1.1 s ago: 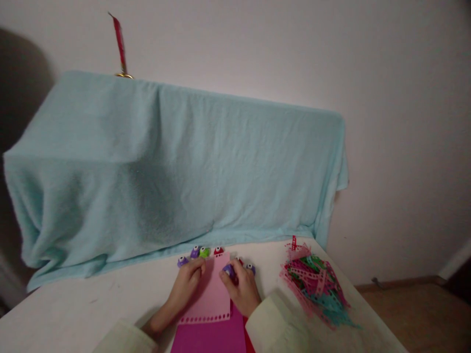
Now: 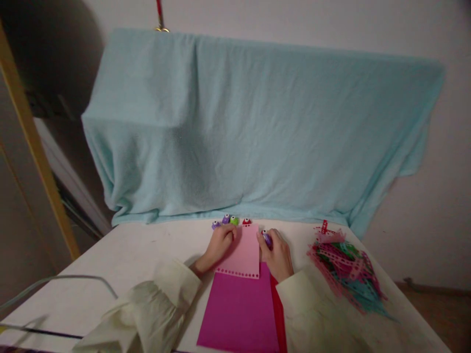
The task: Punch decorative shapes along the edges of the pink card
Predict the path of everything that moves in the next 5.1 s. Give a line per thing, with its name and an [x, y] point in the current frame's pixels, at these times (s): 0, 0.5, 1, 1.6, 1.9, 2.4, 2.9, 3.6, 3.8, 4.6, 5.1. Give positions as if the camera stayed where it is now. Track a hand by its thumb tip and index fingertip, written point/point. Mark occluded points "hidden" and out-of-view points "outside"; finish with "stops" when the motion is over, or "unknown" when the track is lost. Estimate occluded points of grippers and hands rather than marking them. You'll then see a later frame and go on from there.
pink card with punched edges: [243, 253] [242, 254] [257, 218] [256, 213] [253, 212] [235, 206] [232, 212] [231, 220] [231, 220] [230, 225] [224, 205]
purple craft punch: [266, 238] [257, 246] [273, 231] [275, 231] [272, 230] [263, 238] [253, 247] [251, 249] [250, 250] [252, 250] [248, 254]
left hand: [230, 237]/[234, 241] [231, 238]/[235, 243] [230, 219]/[228, 209] [252, 237]/[253, 246] [250, 235]/[253, 247] [244, 228]/[248, 234] [246, 231]/[249, 233] [242, 226]/[247, 232] [239, 225]/[246, 233] [230, 238]/[236, 235] [232, 220]/[239, 234]
right hand: [260, 236]/[265, 244] [251, 245]/[256, 250] [268, 233]/[270, 229] [271, 233]/[273, 226] [269, 233]/[270, 225] [260, 236]/[263, 225] [249, 249]/[249, 243] [248, 251]/[246, 243] [249, 252]/[247, 243] [250, 250]/[246, 248] [270, 233]/[267, 231]

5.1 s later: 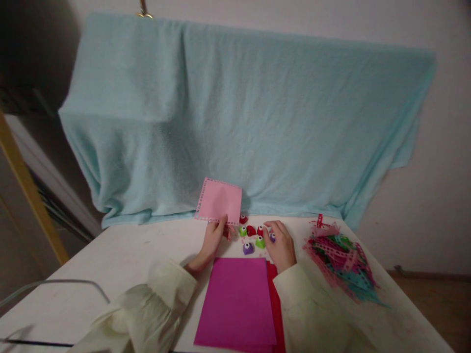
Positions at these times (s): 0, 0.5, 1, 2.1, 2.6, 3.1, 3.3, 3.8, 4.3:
pink card with punched edges: [219, 202] [237, 216] [227, 210] [232, 208] stops
red craft punch: [251, 230] [251, 230] [251, 234] [259, 228] [261, 230] [264, 229] [262, 228] [258, 231] [257, 231]
left hand: [228, 217]/[235, 231] [235, 227]/[240, 228] [236, 224]/[238, 230] [242, 225]/[248, 239] [241, 226]/[247, 240] [241, 226]/[247, 240] [241, 226]/[246, 240] [243, 227]/[242, 241] [242, 226]/[242, 241]
right hand: [266, 229]/[263, 227] [252, 239]/[250, 226] [250, 238]/[250, 231] [257, 228]/[254, 228] [267, 222]/[258, 235] [273, 218]/[257, 228] [268, 220]/[258, 231] [262, 223]/[259, 238] [262, 224]/[258, 236]

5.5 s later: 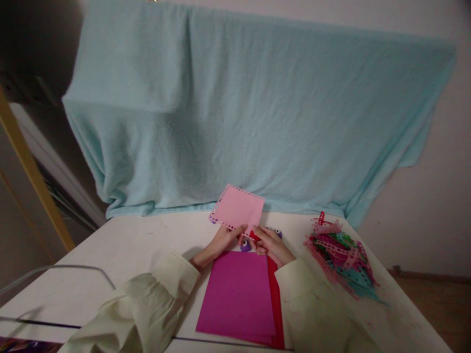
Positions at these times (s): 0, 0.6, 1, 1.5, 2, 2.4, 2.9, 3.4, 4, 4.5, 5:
left hand: [246, 225]/[244, 243] [248, 227]/[245, 243] [247, 227]/[244, 244] [247, 228]/[243, 242] [246, 227]/[241, 242] [244, 223]/[239, 240] [247, 227]/[242, 241] [248, 229]/[245, 242] [249, 230]/[247, 244] [253, 234]/[254, 246] [255, 240]/[246, 257]
right hand: [254, 228]/[249, 237] [253, 230]/[248, 236] [251, 231]/[246, 238] [252, 228]/[246, 239] [254, 226]/[253, 237] [260, 222]/[259, 234] [257, 224]/[256, 235] [253, 227]/[251, 238] [253, 228]/[251, 237] [252, 231]/[251, 238] [249, 237]/[248, 240]

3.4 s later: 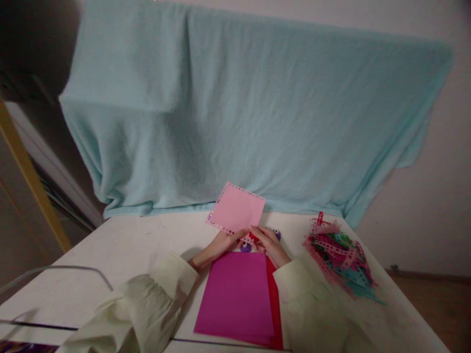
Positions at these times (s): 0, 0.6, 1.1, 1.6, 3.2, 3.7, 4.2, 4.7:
red craft punch: [254, 235] [254, 236] [257, 235] [254, 235] [268, 224] [267, 233] stops
left hand: [247, 229]/[244, 242] [248, 230]/[246, 245] [252, 234]/[253, 246] [254, 241]/[245, 258] [244, 221]/[245, 225] [242, 222]/[242, 240] [243, 222]/[246, 241] [245, 222]/[246, 239]
right hand: [252, 227]/[250, 239] [252, 228]/[250, 238] [251, 232]/[250, 238] [247, 237]/[247, 241] [271, 217]/[268, 226] [255, 229]/[256, 229] stops

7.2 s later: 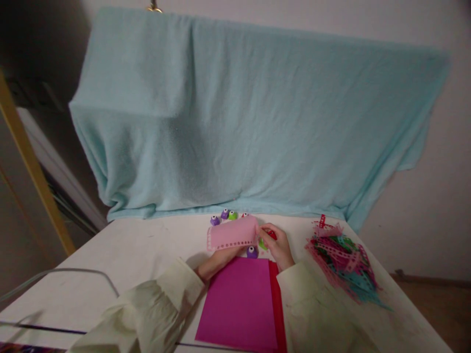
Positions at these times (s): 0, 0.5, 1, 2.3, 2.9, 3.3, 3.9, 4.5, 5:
pink card with punched edges: [233, 234] [232, 233] [261, 217] [252, 222] [249, 223] [250, 223] [258, 225] [237, 211] [237, 211]
red craft punch: [272, 235] [271, 236] [291, 228] [274, 234] [271, 234] [272, 234] [272, 236] [277, 225] [271, 227]
right hand: [260, 228]/[258, 232] [259, 228]/[257, 232] [278, 220]/[276, 221] [262, 229]/[261, 232] [260, 230]/[260, 234] [260, 230]/[259, 234] [259, 234]/[261, 237] [269, 226]/[271, 217] [262, 228]/[264, 227]

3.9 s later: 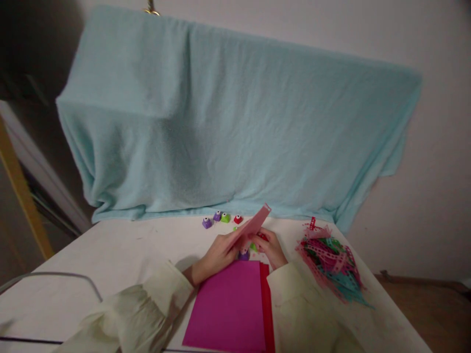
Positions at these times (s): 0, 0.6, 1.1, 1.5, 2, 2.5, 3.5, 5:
pink card with punched edges: [250, 227] [229, 212] [229, 212] [229, 214] [229, 216] [230, 217] [234, 219] [233, 221]
red craft punch: [263, 237] [268, 227] [262, 229] [259, 233] [256, 238] [256, 239] stops
left hand: [244, 243]/[249, 241] [234, 222]/[239, 243] [231, 224]/[232, 245] unknown
right hand: [251, 235]/[253, 239] [260, 228]/[263, 219] [254, 230]/[256, 228] unknown

